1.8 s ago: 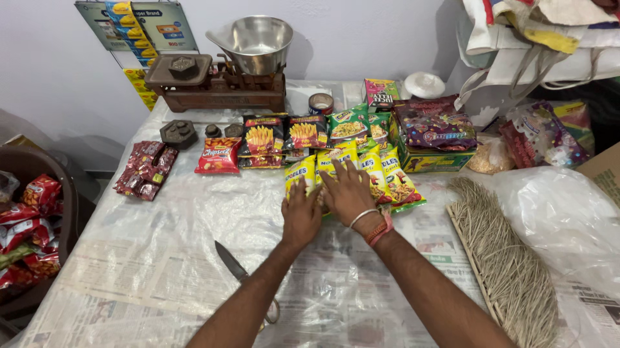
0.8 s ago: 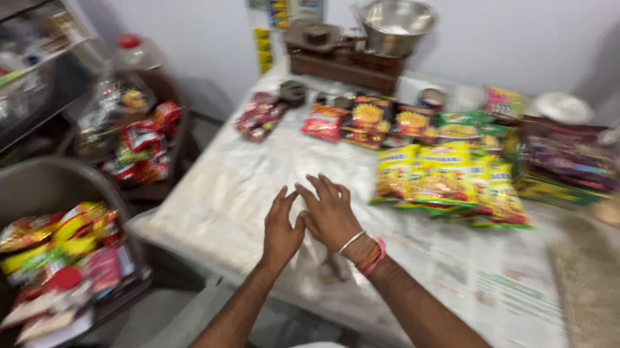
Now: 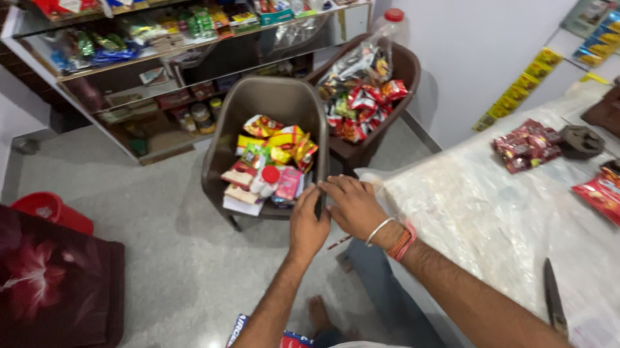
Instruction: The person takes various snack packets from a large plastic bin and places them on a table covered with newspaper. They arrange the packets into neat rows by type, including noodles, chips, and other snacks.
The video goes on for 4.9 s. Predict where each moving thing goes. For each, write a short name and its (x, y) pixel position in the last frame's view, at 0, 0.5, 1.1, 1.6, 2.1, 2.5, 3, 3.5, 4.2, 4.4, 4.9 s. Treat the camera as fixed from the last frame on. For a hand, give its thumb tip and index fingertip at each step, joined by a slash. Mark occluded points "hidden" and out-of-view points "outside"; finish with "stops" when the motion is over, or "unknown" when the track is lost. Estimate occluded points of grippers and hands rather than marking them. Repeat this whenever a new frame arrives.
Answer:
green Soya Stick packet: (255, 158) (255, 158) (255, 158) (255, 158) (277, 146) (291, 112) (400, 87) (500, 176) (545, 195) (517, 202) (514, 201)
left hand: (325, 208)/(319, 186) (298, 173)/(294, 159) (259, 156)/(254, 150) (250, 157)/(252, 154) (265, 144)/(264, 145) (281, 99)/(282, 109) (372, 95)/(375, 80) (486, 161)/(491, 158) (564, 180)/(561, 149) (548, 182)/(532, 162) (507, 189)/(490, 181)
right hand: (331, 210)/(323, 182) (306, 176)/(297, 154) (278, 159)/(276, 145) (283, 167)/(283, 156) (285, 147)/(290, 128) (319, 106)/(319, 117) (413, 77)/(416, 77) (536, 161)/(535, 163) (548, 194)/(560, 193) (526, 206)/(535, 198) (545, 202)/(532, 205)

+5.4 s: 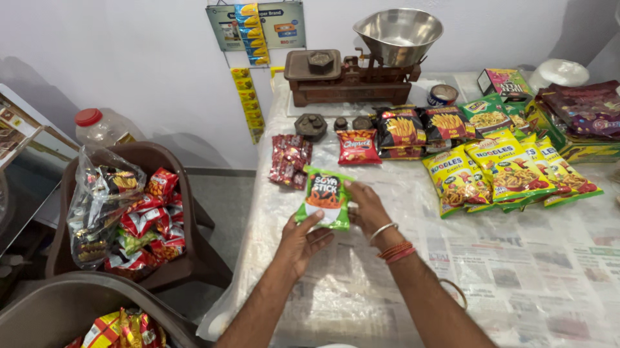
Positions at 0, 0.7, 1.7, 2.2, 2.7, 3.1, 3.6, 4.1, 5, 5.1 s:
green Soya Stick packet: (325, 198) (321, 158) (324, 148) stops
red and yellow snack packet: (143, 329) (143, 329) (143, 329) (143, 329) (143, 329) (143, 329) (143, 329) (136, 327) (34, 295) (42, 274)
left hand: (320, 214)/(318, 207) (320, 177)/(307, 155) (314, 183)/(311, 161) (294, 222)/(289, 201) (190, 287)/(178, 269) outside/(103, 340) (153, 339)/(155, 340) (146, 335)/(149, 339) (8, 325)/(30, 309) (26, 300)/(33, 305)
right hand: (348, 183)/(346, 184) (332, 151)/(346, 147) (315, 167)/(317, 141) (293, 214)/(298, 178) (190, 289)/(170, 260) outside/(99, 327) outside/(126, 331) outside/(126, 335) (65, 306)/(77, 262) (73, 305)/(84, 266)

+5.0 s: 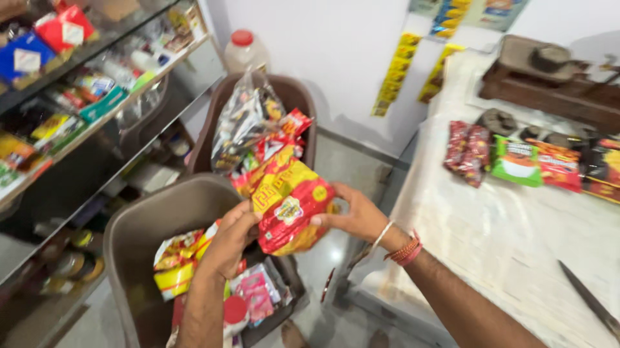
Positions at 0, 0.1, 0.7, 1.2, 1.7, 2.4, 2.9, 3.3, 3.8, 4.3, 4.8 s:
red and yellow snack packet: (289, 203) (308, 189) (438, 239) (480, 230) (482, 242) (452, 242) (456, 249) (446, 245) (468, 221) (427, 242) (435, 211)
left hand: (257, 218)/(268, 211) (279, 204)/(280, 210) (410, 187)/(403, 169) (501, 229)/(488, 165) (495, 231)/(490, 204) (470, 228)/(445, 222) (470, 232)/(466, 228) (473, 244)/(461, 231) (490, 235)/(469, 216) (413, 221)/(414, 216) (415, 222)/(407, 209)
right hand: (315, 224)/(317, 188) (339, 229)/(336, 196) (497, 209)/(496, 181) (580, 203)/(569, 183) (575, 193)/(566, 174) (497, 244)/(496, 231) (447, 252)/(464, 229) (453, 239)/(454, 220) (502, 247)/(507, 234) (483, 248)/(458, 233) (513, 247)/(478, 225)

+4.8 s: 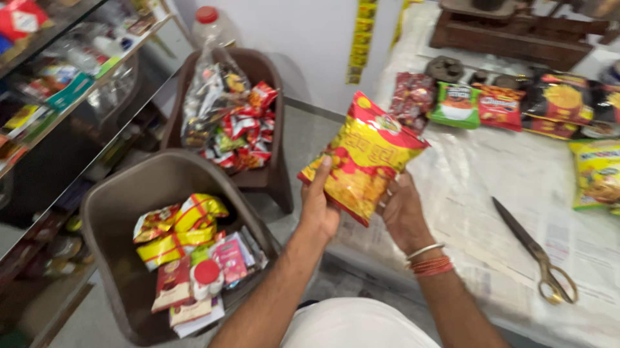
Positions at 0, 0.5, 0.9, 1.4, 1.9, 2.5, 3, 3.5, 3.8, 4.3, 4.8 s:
red and yellow snack packet: (365, 157) (461, 200) (529, 178) (525, 170) (522, 171) (540, 172) stops
red and yellow snack packet: (156, 223) (156, 223) (156, 223) (156, 223) (156, 223) (156, 223) (156, 223) (156, 223) (158, 227) (167, 212) (196, 165)
left hand: (326, 162)/(329, 153) (496, 182)/(486, 180) (569, 158)/(539, 159) (558, 153)/(536, 150) (559, 153)/(553, 149) (493, 157)/(482, 151) (274, 187)/(270, 177) (199, 231)/(184, 232) (180, 235)/(169, 224) (163, 223)/(162, 218) (173, 183)/(176, 175)
right hand: (405, 174)/(388, 161) (532, 189)/(503, 188) (609, 166)/(619, 167) (554, 168)/(588, 147) (545, 175)/(572, 149) (497, 174)/(521, 142) (284, 205)/(274, 172) (212, 247)/(205, 225) (218, 240)/(213, 222) (221, 232)/(220, 213) (228, 187)/(231, 188)

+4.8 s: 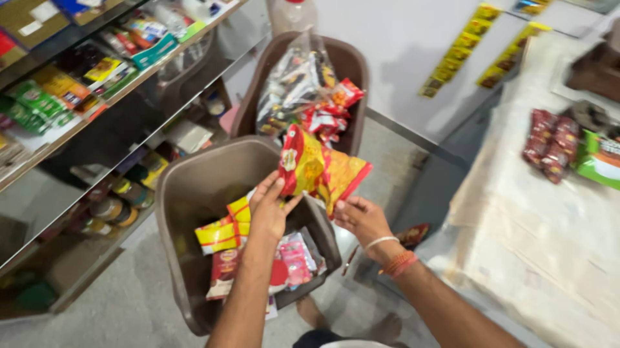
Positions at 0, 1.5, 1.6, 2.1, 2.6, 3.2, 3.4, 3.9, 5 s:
red and yellow snack packet: (320, 172) outside outside outside outside outside outside outside outside
left hand: (279, 184)/(280, 175) outside outside outside outside outside outside outside (611, 266)/(592, 251)
right hand: (343, 203)/(340, 204) outside outside outside outside outside outside outside outside

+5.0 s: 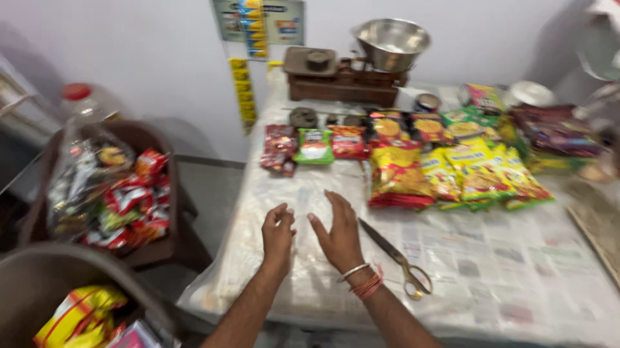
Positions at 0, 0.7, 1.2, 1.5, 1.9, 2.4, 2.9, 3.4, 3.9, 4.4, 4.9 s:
strip of Pitaara snack packets: (82, 317) (82, 317) (82, 317) (82, 317) (77, 345) (29, 339) outside outside (89, 213) (164, 206) (273, 172)
left hand: (289, 212)/(287, 206) (92, 321)/(97, 317) outside outside outside outside outside outside outside (2, 217)/(66, 166) (233, 259)/(242, 181)
right hand: (310, 217)/(326, 193) outside/(68, 320) outside outside/(93, 342) outside/(91, 338) outside/(75, 333) (0, 347)/(14, 303) outside outside outside unknown

